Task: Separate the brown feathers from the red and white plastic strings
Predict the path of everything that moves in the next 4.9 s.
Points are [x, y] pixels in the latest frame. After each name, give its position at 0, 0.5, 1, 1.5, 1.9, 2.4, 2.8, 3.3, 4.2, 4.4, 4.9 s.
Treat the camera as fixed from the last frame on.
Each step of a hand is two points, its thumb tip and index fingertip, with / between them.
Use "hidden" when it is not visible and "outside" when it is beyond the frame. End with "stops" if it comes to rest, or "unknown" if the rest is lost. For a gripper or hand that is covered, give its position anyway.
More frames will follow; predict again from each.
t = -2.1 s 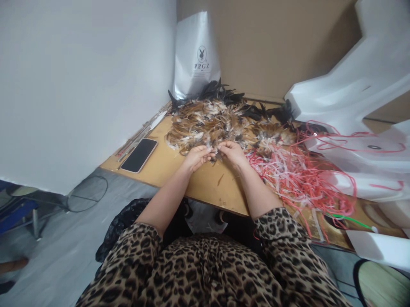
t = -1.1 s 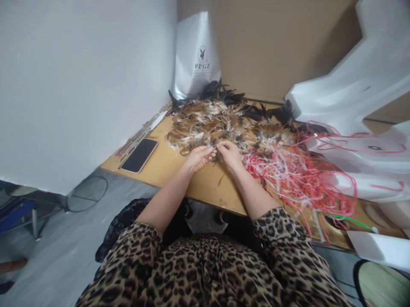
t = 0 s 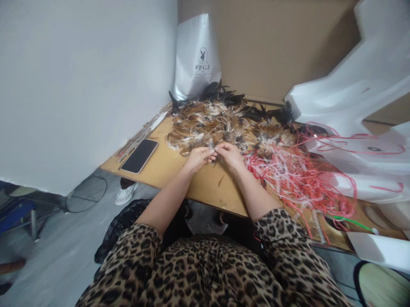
small bunch of brown feathers: [213, 145] [208, 140] [208, 139] [209, 140] [213, 144] [213, 145] [208, 141] [206, 140] [210, 144] [212, 144] [205, 139]
left hand: [215, 151]/[215, 153] [209, 146]/[209, 149] [209, 147]/[208, 149] [210, 147]/[209, 149] [214, 150]/[214, 152] [216, 152]/[214, 154] [210, 147]/[209, 150] [209, 146]/[207, 149] [211, 151]/[212, 150] [211, 150]/[211, 151] [208, 147]/[207, 147]
right hand: [215, 148]/[216, 149] [220, 148]/[218, 148] [221, 156]/[220, 158] [220, 146]/[222, 151] [215, 148]/[219, 151] [215, 148]/[218, 151] [222, 157]/[222, 160] [222, 159]/[222, 161] [219, 147]/[221, 147] [216, 148]/[219, 148] [221, 145]/[224, 146]

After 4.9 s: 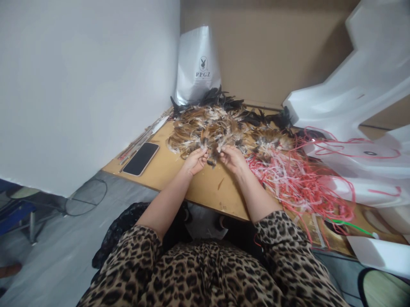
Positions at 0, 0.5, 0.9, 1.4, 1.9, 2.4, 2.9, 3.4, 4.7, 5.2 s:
small bunch of brown feathers: [205, 142] [213, 148] [203, 139] [205, 141] [203, 140] [207, 140] [212, 147] [213, 150] [208, 144] [211, 146]
left hand: [208, 150]/[207, 150] [215, 155]/[214, 157] [206, 147]/[205, 148] [208, 149]/[208, 148] [204, 147]/[204, 145] [208, 150]/[209, 149] [212, 154]/[212, 155] [216, 157]/[214, 160] [210, 151]/[209, 152] [215, 154]/[213, 157]
right hand: [221, 149]/[224, 149] [215, 152]/[216, 155] [221, 149]/[224, 150] [217, 154]/[219, 155] [213, 153]/[212, 153] [218, 148]/[217, 149] [218, 149]/[217, 151] [217, 150]/[215, 152] [217, 147]/[216, 147] [212, 150]/[214, 153]

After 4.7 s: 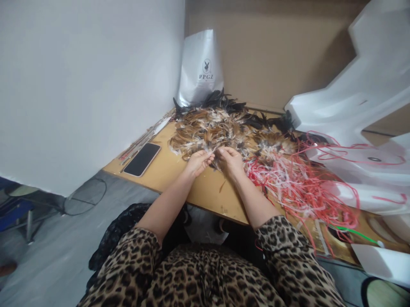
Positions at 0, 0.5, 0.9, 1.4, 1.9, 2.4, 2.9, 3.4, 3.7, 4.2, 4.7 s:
right hand: [220, 150]/[219, 149] [214, 153]/[216, 156] [300, 128]/[297, 129] [234, 157]/[233, 156] [231, 158]/[230, 159] [227, 159]/[226, 158] [229, 158]/[228, 157] [225, 159]/[223, 156] [226, 159]/[223, 156] [225, 157]/[223, 155] [226, 155]/[223, 154]

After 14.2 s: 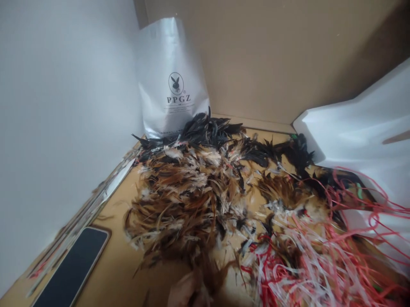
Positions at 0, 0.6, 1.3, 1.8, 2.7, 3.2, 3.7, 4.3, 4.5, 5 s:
small bunch of brown feathers: hidden [202, 275] [196, 266] [183, 249] [200, 260] [202, 262] [214, 272] [215, 270] [214, 275] [215, 277]
single brown feather: hidden hidden hidden hidden [237, 259] [228, 269] [227, 275] hidden hidden hidden

